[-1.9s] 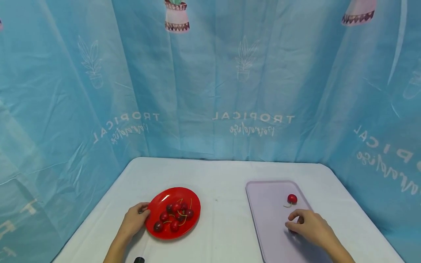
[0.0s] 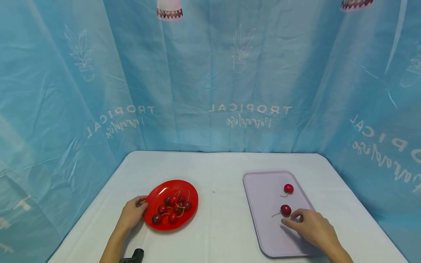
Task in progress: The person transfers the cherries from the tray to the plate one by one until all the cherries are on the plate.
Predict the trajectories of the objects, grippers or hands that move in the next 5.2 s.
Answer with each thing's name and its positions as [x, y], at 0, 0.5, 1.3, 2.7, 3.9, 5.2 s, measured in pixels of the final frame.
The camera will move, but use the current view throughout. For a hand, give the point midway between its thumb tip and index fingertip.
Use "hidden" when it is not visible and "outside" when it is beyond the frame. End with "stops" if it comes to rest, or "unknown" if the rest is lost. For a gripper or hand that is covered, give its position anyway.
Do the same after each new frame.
dark red cherry: [285, 210] [285, 210] [282, 210] [240, 194] [211, 188] [182, 185]
right hand: [288, 221] [275, 216] [273, 215] [246, 186] [216, 180] [187, 176]

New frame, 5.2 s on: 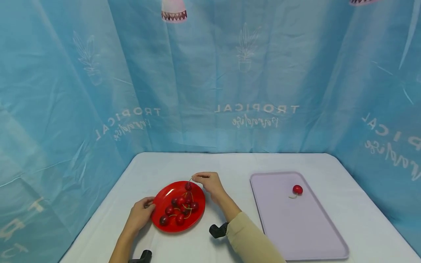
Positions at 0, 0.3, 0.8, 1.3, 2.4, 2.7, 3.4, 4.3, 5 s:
right hand: [194, 178] [191, 183] [193, 184] [198, 186] [225, 188] [234, 188] [248, 192] [267, 195] [288, 197]

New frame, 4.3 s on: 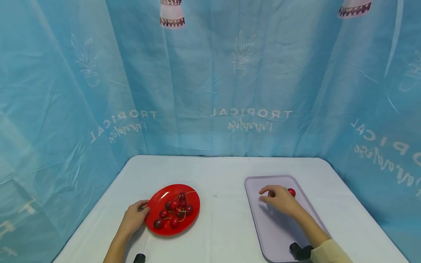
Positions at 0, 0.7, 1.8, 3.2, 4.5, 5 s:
bright red cherry: [291, 193] hidden hidden [284, 201] [259, 193] [253, 194]
right hand: [261, 197] [281, 200] [289, 200] [294, 201] [269, 196] [263, 196]

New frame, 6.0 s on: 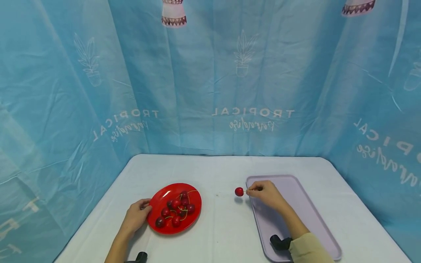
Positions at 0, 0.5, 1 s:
bright red cherry: [239, 191] [230, 191] hidden
right hand: [249, 194] [239, 192] unknown

